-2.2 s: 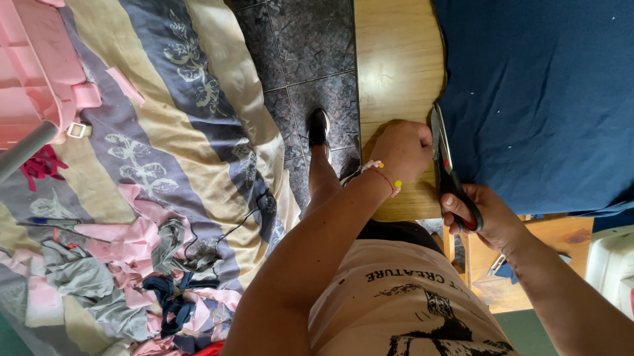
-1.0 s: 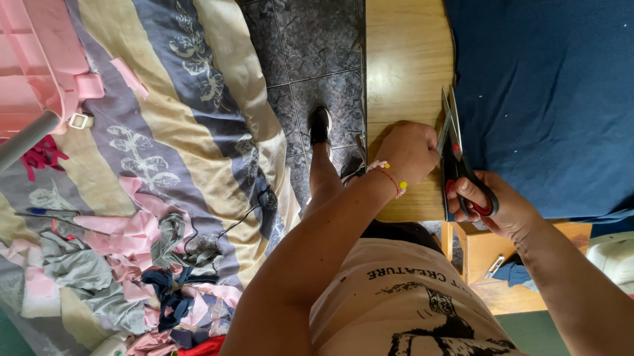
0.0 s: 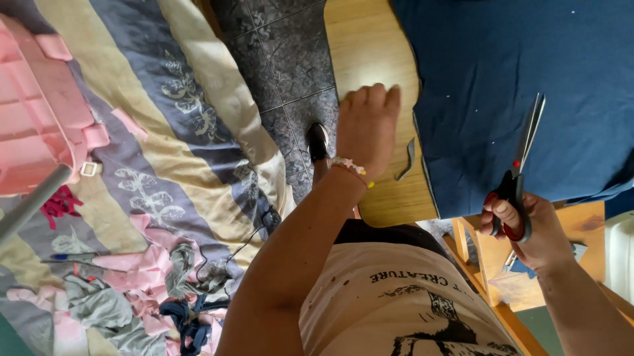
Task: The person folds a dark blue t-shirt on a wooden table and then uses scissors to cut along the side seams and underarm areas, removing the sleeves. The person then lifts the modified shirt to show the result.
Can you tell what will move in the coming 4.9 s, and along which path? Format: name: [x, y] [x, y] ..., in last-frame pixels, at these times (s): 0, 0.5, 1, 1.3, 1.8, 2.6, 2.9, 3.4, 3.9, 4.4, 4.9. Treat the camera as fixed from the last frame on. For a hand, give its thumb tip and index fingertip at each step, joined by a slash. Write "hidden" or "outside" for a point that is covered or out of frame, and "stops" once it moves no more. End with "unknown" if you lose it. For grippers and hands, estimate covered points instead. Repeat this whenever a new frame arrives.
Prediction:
black and red scissors: [516, 169] [495, 185] [461, 186] [472, 183] [498, 165] [512, 93] [505, 96] [471, 171] [445, 189] [443, 178] [443, 174]
dark blue t-shirt layered with gray fabric: [530, 99] [544, 85] [541, 88] [549, 92] [555, 87] [570, 93] [577, 85] [571, 83] [564, 85] stops
left hand: [386, 118]/[402, 91] [395, 116]/[410, 107] [412, 91]/[415, 104] [426, 89]/[425, 101] [446, 100]/[427, 102] [471, 89]/[469, 95] [467, 108]/[474, 97] [466, 108]/[465, 110] [464, 103]/[460, 107] [461, 100]/[454, 104] [458, 92]/[454, 105]
right hand: [497, 202]/[488, 209] [473, 213]/[476, 227] [446, 220]/[443, 221] [455, 216]/[455, 219] [452, 178]/[458, 188] [466, 111]/[477, 118] [459, 114]/[469, 120] [458, 192]/[485, 192] [455, 226]/[464, 218] [449, 215]/[460, 209] [450, 211]/[459, 206]

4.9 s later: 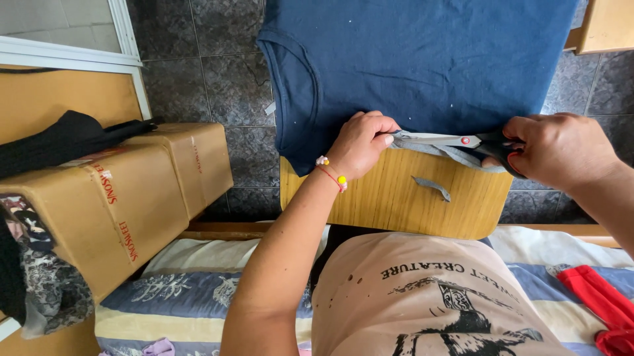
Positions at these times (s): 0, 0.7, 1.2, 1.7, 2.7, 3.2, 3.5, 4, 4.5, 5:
black and red scissors: [468, 141] [464, 142] [465, 142] [462, 141] [456, 139] [454, 139] [455, 140] [455, 142] [524, 109] [561, 140]
dark blue t-shirt layered with gray fabric: [416, 59] [415, 59] [416, 58] [414, 57] [414, 56] [414, 54] [416, 56] [416, 54] [415, 74] [419, 65]
left hand: [386, 138]/[396, 141] [385, 137]/[394, 142] [386, 137]/[390, 144] [384, 138]/[391, 143] [384, 139]/[389, 143] [383, 141]/[389, 143] [383, 140]/[389, 142] [384, 139]/[393, 141] [366, 170]/[392, 189] [302, 124]/[281, 124]
right hand: [515, 153]/[515, 138] [512, 156]/[510, 139] [514, 155]/[515, 142] [513, 153]/[513, 140] [509, 150]/[504, 135] [507, 148]/[504, 137] [506, 151]/[503, 138] [502, 158]/[503, 148] [504, 154]/[524, 149] [524, 172]/[535, 174]

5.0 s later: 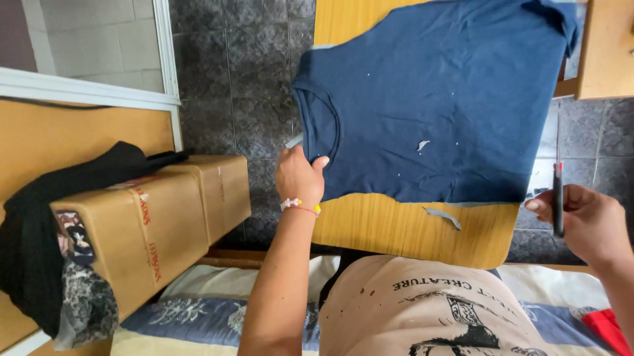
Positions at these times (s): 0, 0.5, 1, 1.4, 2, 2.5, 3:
black and red scissors: [558, 176] [595, 197] outside outside outside outside outside
dark blue t-shirt layered with gray fabric: [426, 111] [422, 109] [422, 111] [396, 165] [412, 142] [393, 102] outside
left hand: [323, 158]/[305, 158] [334, 150]/[312, 152] [333, 149]/[322, 146] [335, 167]/[318, 161] [374, 161]/[361, 164] [452, 150]/[446, 162] outside
right hand: [527, 205]/[538, 207] [554, 224]/[558, 230] [632, 213]/[632, 214] [624, 217]/[622, 216] [602, 238]/[601, 240] [625, 231]/[624, 232] outside

